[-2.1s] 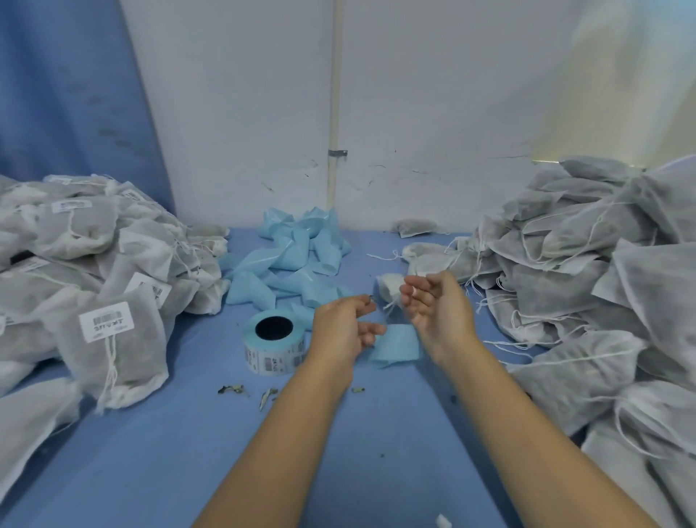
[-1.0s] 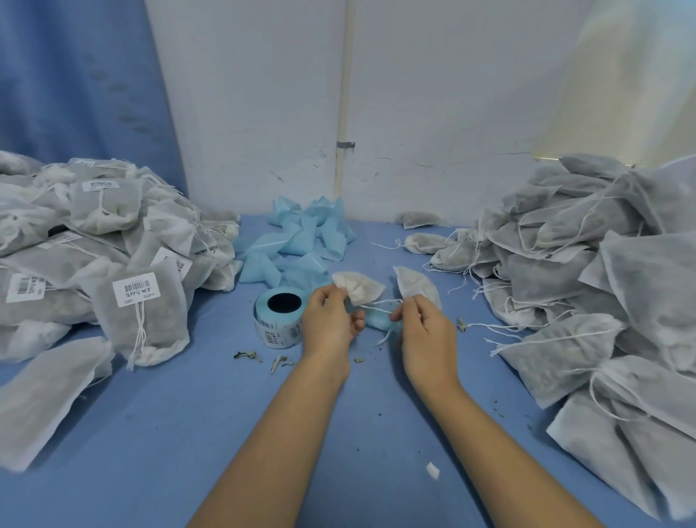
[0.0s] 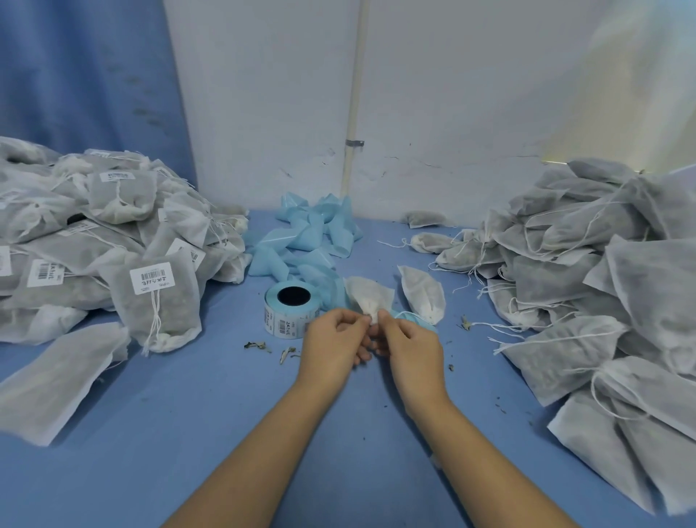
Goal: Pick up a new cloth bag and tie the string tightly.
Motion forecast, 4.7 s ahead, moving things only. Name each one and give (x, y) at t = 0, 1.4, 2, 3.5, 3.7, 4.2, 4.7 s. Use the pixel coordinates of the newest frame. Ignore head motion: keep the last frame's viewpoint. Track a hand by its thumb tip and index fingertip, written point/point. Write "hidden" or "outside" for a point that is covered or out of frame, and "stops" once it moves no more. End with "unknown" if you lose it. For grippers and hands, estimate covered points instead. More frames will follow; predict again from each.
left hand: (365, 316)/(369, 326) (380, 327)/(396, 315) (379, 319)/(390, 317) (370, 309)/(377, 317) (369, 311)/(379, 317) (354, 328)/(375, 305) (369, 318)/(364, 301)
right hand: (378, 308)/(367, 336) (393, 318)/(384, 324) (399, 310)/(387, 293) (385, 310)/(382, 312) (391, 307)/(389, 310) (404, 303)/(400, 301) (402, 316)/(401, 316)

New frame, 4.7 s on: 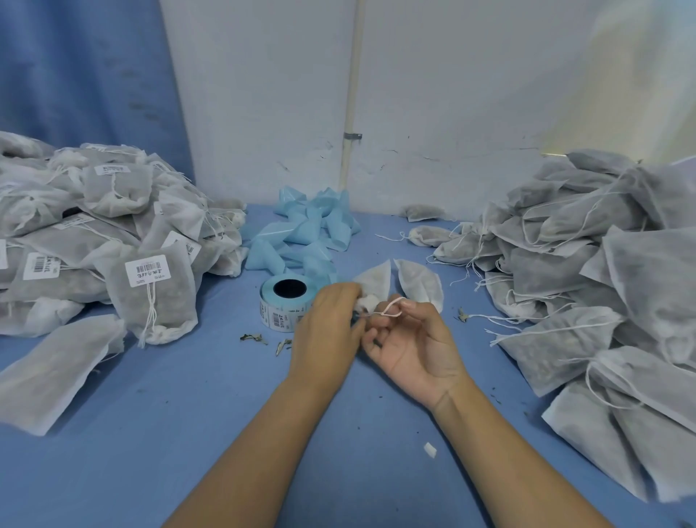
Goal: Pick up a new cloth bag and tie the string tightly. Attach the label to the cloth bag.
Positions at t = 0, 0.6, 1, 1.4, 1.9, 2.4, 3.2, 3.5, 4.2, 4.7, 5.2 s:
white drawstring cloth bag: (373, 285) (356, 274) (352, 262) (337, 261) (315, 288) (331, 328) (333, 335) (331, 329) (334, 290) (316, 262) (330, 268)
white barcode label: hidden hidden hidden hidden hidden hidden hidden (369, 301) (379, 290) (352, 287) (342, 302)
left hand: (364, 311)/(359, 293) (325, 253)/(331, 235) (369, 269)/(335, 245) (342, 267)/(329, 256) (295, 278)/(303, 282) (316, 315)/(333, 316) (324, 326)/(341, 321) (316, 318)/(318, 324) (324, 292)/(324, 269) (316, 269)/(303, 240) (327, 261)/(325, 253)
right hand: (395, 306)/(396, 307) (375, 285)/(386, 287) (373, 282)/(382, 288) (351, 304)/(359, 307) (331, 332)/(326, 294) (373, 303)/(366, 301) (357, 306)/(352, 300) (380, 297)/(373, 293) (379, 304)/(385, 294) (348, 293)/(347, 294) (342, 298)/(346, 294)

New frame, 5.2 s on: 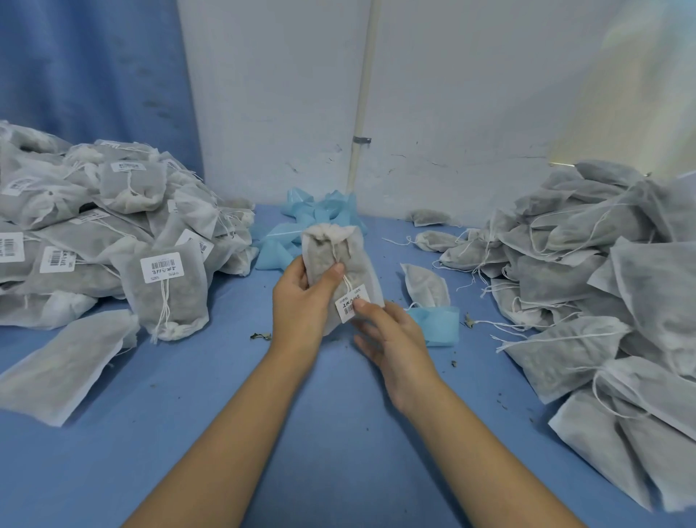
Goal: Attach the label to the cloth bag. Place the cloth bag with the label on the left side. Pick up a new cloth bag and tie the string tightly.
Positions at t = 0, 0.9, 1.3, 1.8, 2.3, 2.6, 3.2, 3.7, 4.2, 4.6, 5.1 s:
white drawstring cloth bag: (340, 270) (376, 269) (232, 134) (255, 220) stops
white drawstring cloth bag: (426, 286) (426, 286) (426, 286) (427, 285) (400, 252) (359, 242) (390, 285) (395, 292) (397, 283) (392, 279) (367, 270)
white barcode label: (352, 304) (373, 291) hidden hidden hidden hidden hidden hidden hidden hidden hidden
left hand: (340, 263)/(337, 255) (368, 279)/(365, 294) (319, 235)/(313, 228) (357, 274)/(375, 265) (360, 289)/(374, 278) (367, 285)/(380, 279) (372, 321)/(388, 316) (375, 334)/(393, 317) (368, 317)/(361, 325) (382, 314)/(380, 315) (380, 312)/(378, 324)
right hand: (352, 300)/(356, 296) (382, 286)/(383, 285) (376, 293)/(384, 276) (408, 314)/(418, 310) (421, 287)/(416, 264) (388, 286)/(377, 264) (394, 317)/(398, 301) (385, 316)/(383, 313) (396, 305)/(393, 308) (401, 310)/(398, 313) (399, 320)/(393, 274)

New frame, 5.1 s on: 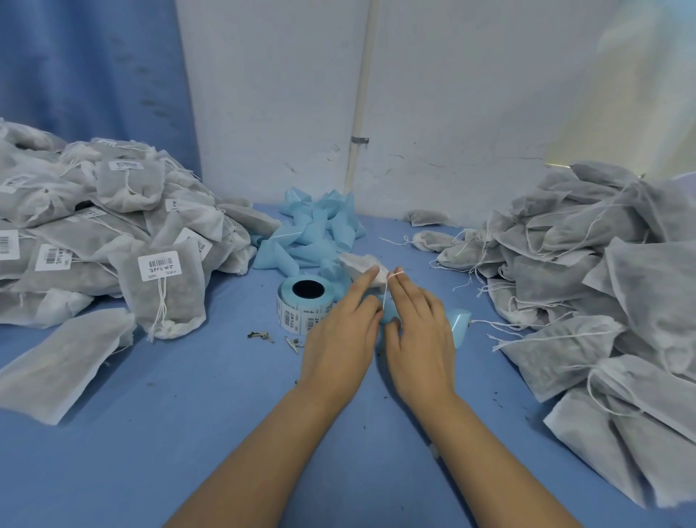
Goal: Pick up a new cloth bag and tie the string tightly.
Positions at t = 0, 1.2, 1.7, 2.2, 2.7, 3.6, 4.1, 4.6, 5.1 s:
white drawstring cloth bag: (364, 269) (371, 285) (374, 284) (373, 284) (373, 285) (376, 260) (367, 278) (355, 273) (334, 270)
light blue label backing strip: (456, 326) (456, 326) (456, 326) (456, 326) (456, 326) (456, 326) (456, 326) (456, 326) (438, 332)
left hand: (378, 311)/(375, 322) (371, 303)/(379, 307) (373, 303)/(379, 310) (365, 301)/(371, 308) (359, 309)/(374, 303) (333, 269)/(347, 235) (337, 267)/(346, 241) (355, 265)/(325, 255) (330, 261)/(326, 249)
right hand: (396, 319)/(390, 273) (373, 314)/(372, 316) (386, 307)/(381, 309) (384, 304)/(379, 307) (395, 300)/(396, 301) (388, 287)/(392, 284) (381, 288)/(387, 291) (372, 291)/(376, 294) (353, 332)/(345, 295)

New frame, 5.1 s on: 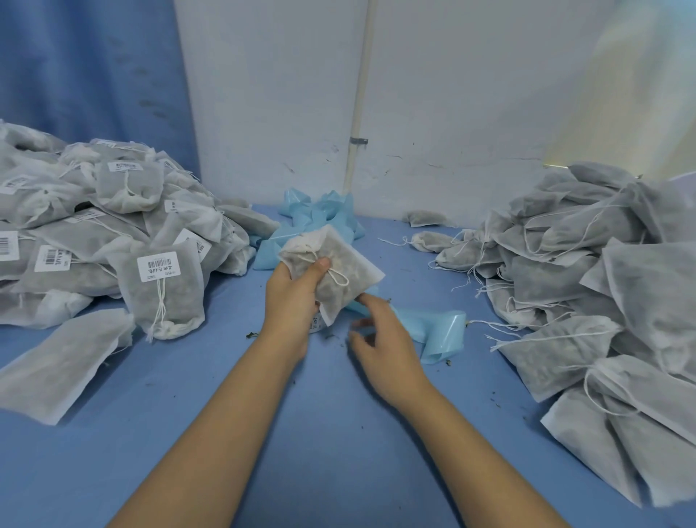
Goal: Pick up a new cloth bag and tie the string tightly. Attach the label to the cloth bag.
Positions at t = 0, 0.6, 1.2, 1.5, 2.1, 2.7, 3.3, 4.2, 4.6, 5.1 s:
white drawstring cloth bag: (332, 271) (335, 342) (339, 346) (340, 346) (341, 336) (346, 304) (359, 326) (337, 267) (347, 273) (356, 286)
white barcode label: hidden hidden hidden hidden (400, 293) (388, 294) (379, 290) (366, 283) (362, 299) (369, 312)
left hand: (328, 262)/(324, 250) (321, 310)/(341, 304) (334, 336)/(341, 327) (332, 336)/(339, 328) (323, 325)/(343, 317) (335, 302)/(343, 285) (349, 317)/(361, 306) (339, 270)/(329, 234) (347, 266)/(343, 250) (360, 270)/(360, 265)
right hand: (352, 332)/(344, 296) (371, 312)/(370, 313) (367, 316)/(368, 300) (367, 311)/(366, 306) (407, 298)/(408, 287) (391, 298)/(402, 279) (380, 303)/(379, 294) (368, 285)/(370, 288) (362, 292)/(362, 308) (349, 298)/(363, 295)

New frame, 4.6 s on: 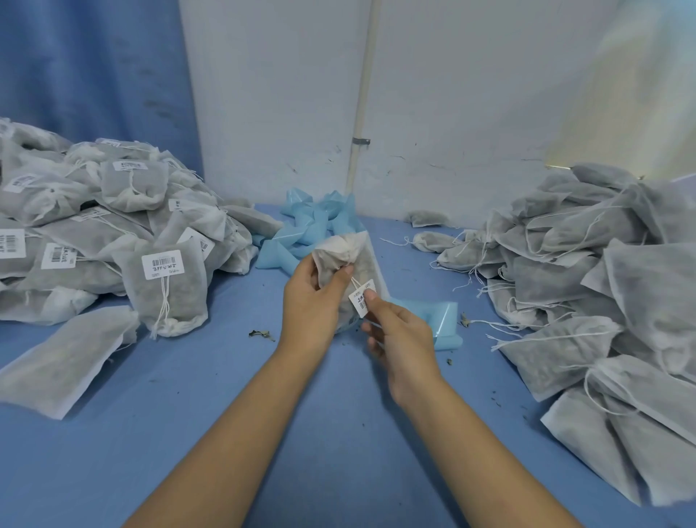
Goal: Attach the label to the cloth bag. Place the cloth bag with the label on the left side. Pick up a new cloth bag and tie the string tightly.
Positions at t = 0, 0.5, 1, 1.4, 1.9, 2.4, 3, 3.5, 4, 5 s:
white drawstring cloth bag: (349, 272) (358, 285) (378, 269) (359, 254) (175, 159) stops
white drawstring cloth bag: (518, 304) (518, 304) (518, 304) (518, 304) (518, 304) (524, 303) (458, 284) (402, 278) (388, 259) (404, 278)
white barcode label: (363, 298) (370, 310) (380, 289) (361, 267) hidden hidden hidden hidden hidden hidden
left hand: (349, 265)/(345, 249) (362, 269)/(361, 264) (374, 291)/(380, 294) (351, 264)/(352, 275) (358, 271)/(373, 259) (452, 290)/(476, 284) (414, 299)/(439, 292) (388, 278)/(396, 296) (371, 257)/(387, 265) (391, 306)/(400, 308)
right hand: (364, 291)/(364, 306) (351, 297)/(364, 294) (392, 277)/(390, 293) (390, 275)/(381, 287) (389, 285)/(387, 287) (487, 309)/(519, 300) (478, 298)/(473, 284) (416, 286)/(405, 279) (403, 298)/(403, 263) (416, 273)/(405, 271)

